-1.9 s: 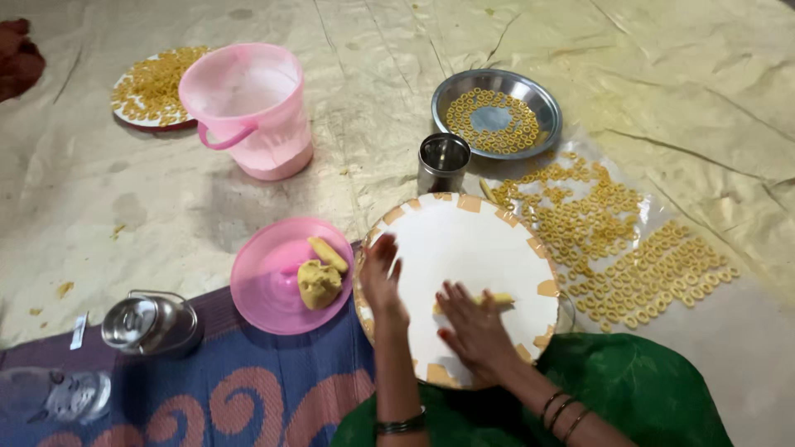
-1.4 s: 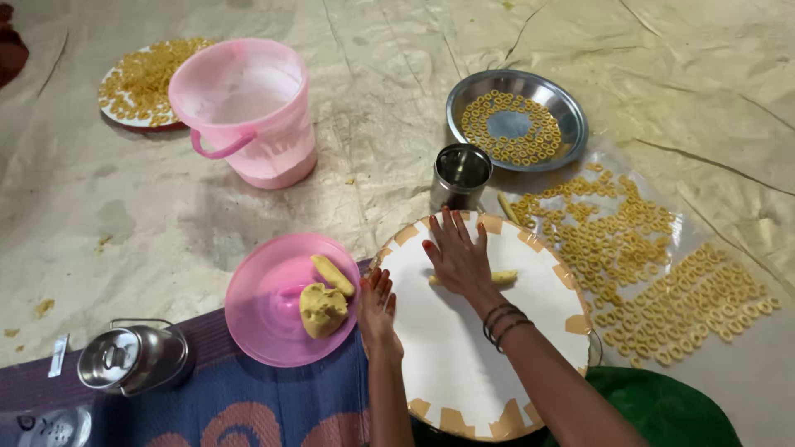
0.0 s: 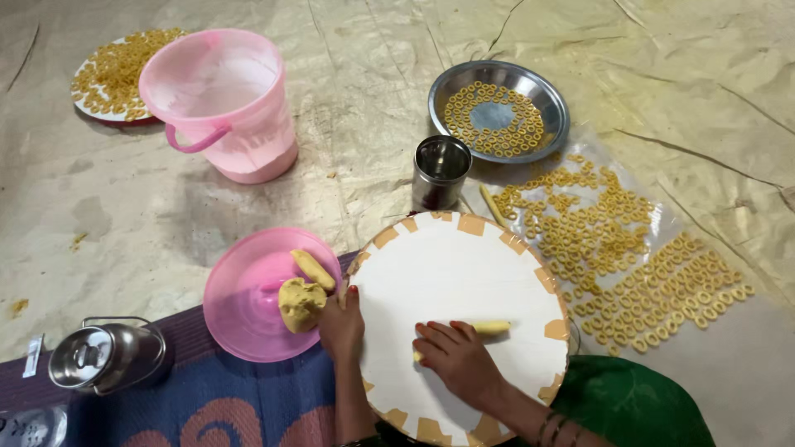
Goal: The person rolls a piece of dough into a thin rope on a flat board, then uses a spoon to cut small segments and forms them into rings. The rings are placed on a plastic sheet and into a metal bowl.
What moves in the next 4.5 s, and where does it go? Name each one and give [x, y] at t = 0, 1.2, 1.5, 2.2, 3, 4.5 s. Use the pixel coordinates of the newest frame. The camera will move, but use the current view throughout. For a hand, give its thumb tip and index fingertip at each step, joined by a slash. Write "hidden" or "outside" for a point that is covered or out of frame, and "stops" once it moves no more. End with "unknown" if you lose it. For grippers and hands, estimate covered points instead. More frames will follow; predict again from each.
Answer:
yellow dough rope: [465, 333] [449, 317] [452, 316] [470, 337] [458, 311] [446, 276]
left hand: [353, 288]/[345, 301] [393, 277]/[374, 255] [391, 276]/[381, 256] [382, 273]/[372, 253] [379, 272]/[380, 255] [368, 270]/[369, 254]
right hand: [424, 364]/[417, 343] [451, 337]/[456, 291] [461, 329]/[459, 286] [478, 372]/[482, 325] [456, 324]/[449, 286] [390, 250]/[403, 215]

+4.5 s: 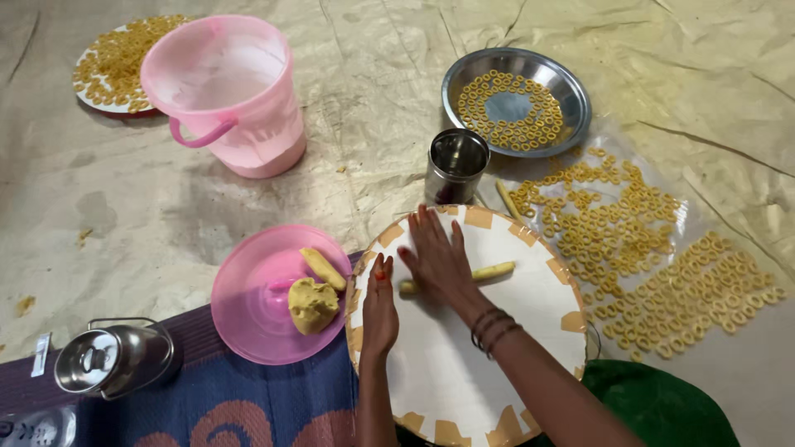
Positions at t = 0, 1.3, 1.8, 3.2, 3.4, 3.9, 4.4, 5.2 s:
yellow dough rope: [460, 278] [480, 336] [459, 290] [472, 334] [478, 351] [467, 289] [488, 342] [494, 343]
left hand: [379, 273]/[379, 255] [354, 273]/[368, 258] [349, 272]/[362, 255] [365, 276]/[368, 260] stops
right hand: [401, 251]/[415, 214] [422, 385]/[415, 341] [383, 282]/[383, 248] [469, 353]/[465, 310] [497, 376]/[487, 333] [467, 242]/[464, 211] [510, 334]/[504, 296] [515, 337]/[510, 298]

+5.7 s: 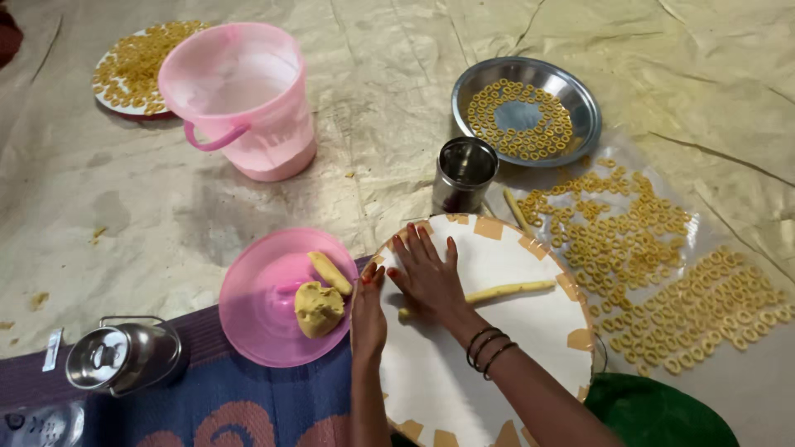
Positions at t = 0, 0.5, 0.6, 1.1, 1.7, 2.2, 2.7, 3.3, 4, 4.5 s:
yellow dough rope: [477, 297] [508, 373] [503, 362] [490, 326] stops
small steel ladle spoon: hidden hidden hidden hidden hidden [475, 168] [497, 145] [523, 167] [463, 351] [518, 351]
left hand: [368, 280]/[371, 263] [368, 276]/[378, 262] [367, 277]/[377, 261] [364, 279]/[374, 265] [366, 274]/[379, 265] [366, 275]/[380, 265] [365, 275]/[379, 266] [365, 274]/[379, 264] [355, 270]/[378, 257] [364, 271]/[384, 262]
right hand: [391, 274]/[398, 239] [417, 436]/[425, 382] [417, 411]/[417, 363] [449, 251]/[450, 227] [451, 161]/[457, 156] [483, 167]/[487, 160] [515, 160]/[517, 153] [551, 173]/[553, 172] [510, 398]/[510, 389] [553, 410]/[559, 402]

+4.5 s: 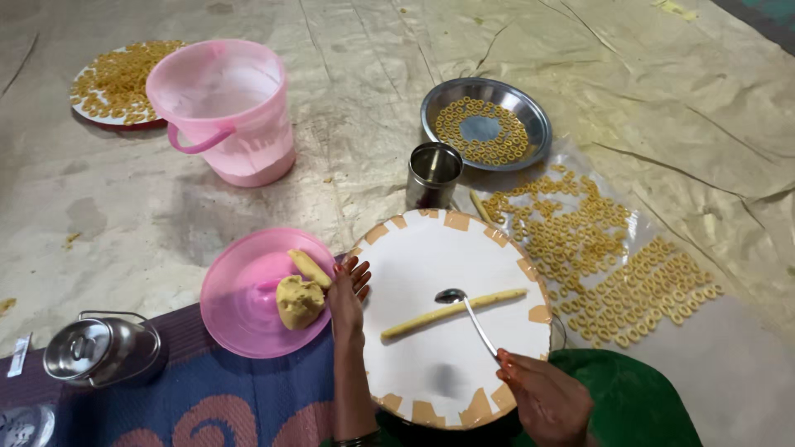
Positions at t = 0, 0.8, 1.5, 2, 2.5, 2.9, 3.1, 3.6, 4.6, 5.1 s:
yellow dough rope: [453, 309] [453, 309] [453, 309] [453, 309] [455, 307] [505, 291] [466, 290] [429, 268] [433, 279] [439, 317]
small steel ladle spoon: [473, 320] [557, 292] [452, 158] [437, 172] hidden hidden hidden hidden hidden hidden
right hand: [504, 368]/[508, 359] [576, 342]/[582, 337] [469, 161]/[473, 162] [443, 175]/[445, 175] [406, 341]/[401, 321] [523, 255]/[516, 253] [482, 296]/[479, 280] [410, 230]/[420, 205] [392, 261]/[392, 230] [413, 352]/[405, 311]

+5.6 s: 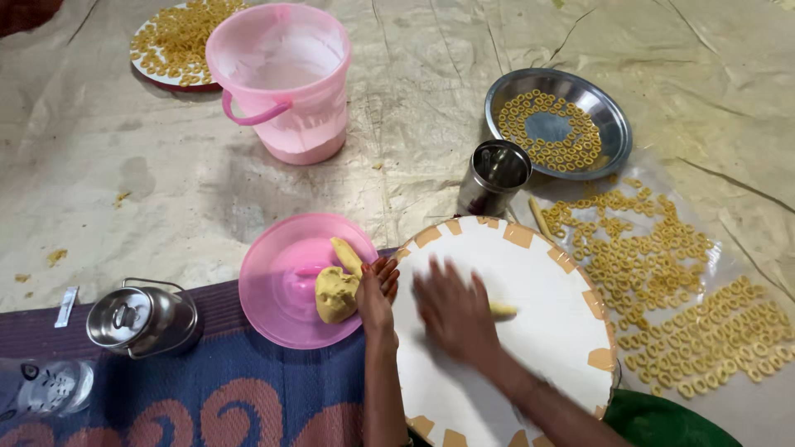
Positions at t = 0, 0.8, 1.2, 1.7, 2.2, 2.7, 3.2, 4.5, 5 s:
yellow dough rope: [494, 310] [477, 289] [495, 374] [477, 286] [515, 367] [504, 287] [525, 345] [491, 267] [509, 351]
left hand: [363, 266]/[384, 258] [361, 266]/[379, 257] [371, 268]/[383, 258] stops
right hand: [423, 310]/[419, 273] [401, 263]/[420, 226] [465, 427]/[479, 372] [467, 248]/[470, 217] [509, 408]/[522, 360] [492, 252]/[493, 222] [489, 361]/[503, 314] [433, 223]/[441, 195] [447, 404]/[455, 353]

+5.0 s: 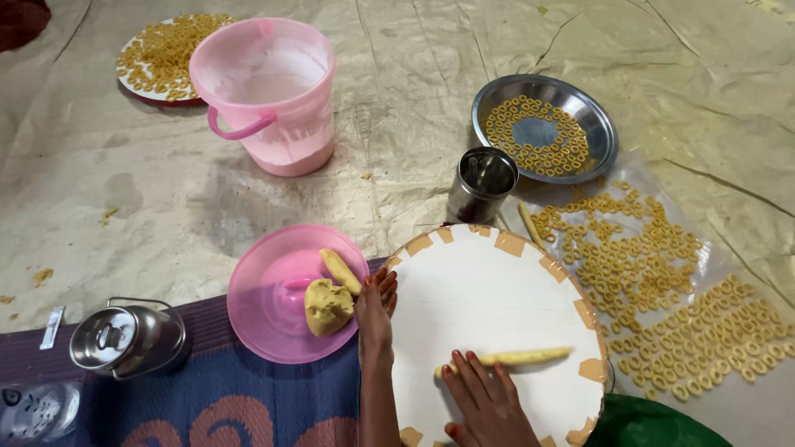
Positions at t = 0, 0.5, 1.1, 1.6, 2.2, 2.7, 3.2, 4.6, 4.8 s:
yellow dough rope: [503, 360] [478, 272] [495, 355] [473, 264] [492, 324] [476, 265] [488, 317] [463, 280] [472, 323]
left hand: [366, 281]/[383, 271] [353, 278]/[373, 269] [359, 280]/[376, 271] [361, 279]/[378, 271] [361, 283]/[378, 274] [360, 282]/[375, 274] [362, 284]/[377, 274] [343, 280]/[364, 266] [342, 280]/[364, 266]
right hand: [442, 417]/[449, 365] [410, 237]/[417, 207] [461, 412]/[458, 362] [440, 221]/[441, 191] [498, 372]/[498, 326] [471, 240]/[470, 211] [466, 362]/[465, 313] [393, 263]/[393, 230] [411, 356]/[400, 319]

